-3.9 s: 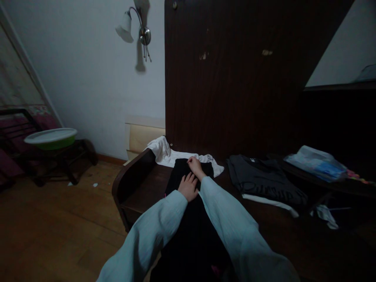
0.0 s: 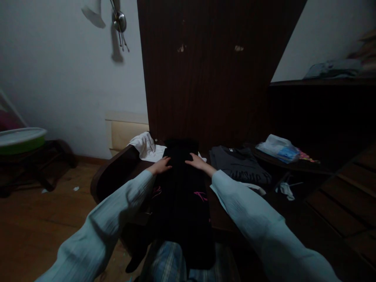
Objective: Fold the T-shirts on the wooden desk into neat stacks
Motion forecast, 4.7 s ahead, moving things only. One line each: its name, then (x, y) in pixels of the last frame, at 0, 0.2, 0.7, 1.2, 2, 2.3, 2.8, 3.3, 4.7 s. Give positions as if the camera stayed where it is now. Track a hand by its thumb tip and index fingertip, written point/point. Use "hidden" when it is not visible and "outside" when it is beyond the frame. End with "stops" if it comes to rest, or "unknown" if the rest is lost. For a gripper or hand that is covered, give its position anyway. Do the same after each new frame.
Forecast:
left hand: (171, 167)/(171, 158) (169, 179)/(171, 173) (171, 171)/(173, 166) (164, 183)/(163, 185) (165, 226)/(161, 203) (158, 226)/(156, 224) (160, 224)/(161, 214) (174, 242)/(176, 232) (162, 213)/(162, 207)
right hand: (184, 167)/(187, 158) (184, 179)/(188, 169) (186, 172)/(189, 164) (197, 190)/(193, 184) (201, 208)/(196, 200) (202, 208)/(196, 200) (202, 209)/(196, 200) (184, 205)/(181, 194) (186, 173)/(186, 171)

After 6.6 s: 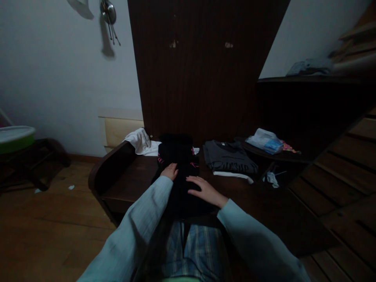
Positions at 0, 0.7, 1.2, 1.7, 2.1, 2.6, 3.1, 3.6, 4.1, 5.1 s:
black T-shirt with pink lettering: (178, 179) (179, 178) (180, 178) (180, 179) (181, 178) (180, 180) (179, 180) (178, 183) (180, 195) (177, 171)
left hand: (177, 171)/(177, 165) (181, 172)/(180, 165) (181, 173)/(180, 166) (179, 173)/(180, 167) (180, 176)/(181, 167) (181, 193)/(182, 176) (151, 215)/(160, 199) (156, 227)/(161, 213) (157, 247)/(164, 237) (156, 169)/(152, 166)
right hand: (188, 193)/(185, 181) (192, 216)/(187, 213) (211, 214)/(208, 199) (214, 219)/(206, 211) (208, 198)/(207, 196) (193, 200)/(191, 183) (202, 217)/(187, 203) (207, 221)/(194, 213) (220, 240)/(208, 239) (199, 170)/(202, 166)

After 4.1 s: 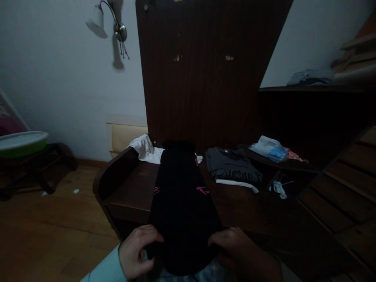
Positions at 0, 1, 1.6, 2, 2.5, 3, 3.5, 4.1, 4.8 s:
black T-shirt with pink lettering: (181, 204) (179, 178) (180, 178) (181, 178) (180, 177) (179, 177) (180, 177) (180, 176) (181, 192)
left hand: (156, 259)/(164, 248) (158, 175)/(154, 173) (160, 181)/(162, 176) (159, 179)/(160, 174) (160, 179)/(160, 170) (160, 180)/(160, 171) (153, 195)/(144, 182) (155, 201)/(157, 193) (150, 228)/(155, 217)
right hand: (223, 255)/(210, 253) (201, 178)/(204, 174) (200, 180)/(197, 179) (202, 176)/(198, 173) (201, 176)/(198, 170) (200, 179)/(197, 174) (211, 195)/(208, 191) (212, 200)/(209, 201) (219, 220)/(213, 218)

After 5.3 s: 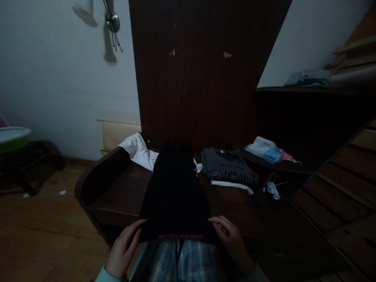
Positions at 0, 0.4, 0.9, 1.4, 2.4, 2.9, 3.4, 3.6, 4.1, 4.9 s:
black T-shirt with pink lettering: (176, 194) (176, 193) (176, 195) (175, 194) (175, 193) (174, 209) (175, 185) (176, 184) (175, 180) (176, 181)
left hand: (140, 231)/(146, 221) (141, 223)/(146, 211) (154, 183)/(156, 178) (149, 186)/(152, 178) (139, 232)/(146, 214) (126, 244)/(133, 231) (155, 171)/(153, 166) (153, 172)/(156, 167) (149, 176)/(145, 169) (153, 193)/(154, 186)
right hand: (213, 223)/(207, 222) (212, 212)/(207, 207) (202, 191)/(197, 187) (203, 190)/(198, 184) (214, 232)/(201, 219) (231, 239)/(221, 232) (193, 173)/(194, 166) (196, 174)/(192, 170) (200, 175)/(201, 170) (197, 189)/(197, 180)

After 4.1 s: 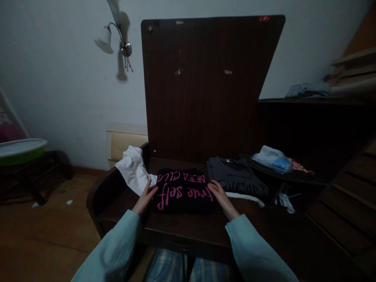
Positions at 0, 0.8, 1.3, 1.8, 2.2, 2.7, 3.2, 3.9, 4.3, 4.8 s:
black T-shirt with pink lettering: (182, 190) (183, 192) (183, 193) (182, 192) (184, 187) (184, 159) (173, 179) (183, 196) stops
left hand: (157, 187)/(152, 179) (161, 205)/(162, 197) (161, 202)/(161, 199) (161, 209)/(155, 195) (167, 189)/(163, 179) (167, 203)/(167, 195) (147, 190)/(157, 188) (159, 181)/(155, 171) (160, 200)/(158, 203) (159, 201)/(159, 202)
right hand: (207, 186)/(208, 180) (205, 201)/(204, 191) (204, 200)/(203, 196) (180, 217)/(183, 193) (184, 199)/(180, 186) (192, 149)/(192, 149) (194, 177)/(194, 176) (197, 222)/(195, 224) (212, 206)/(213, 208) (210, 202)/(210, 203)

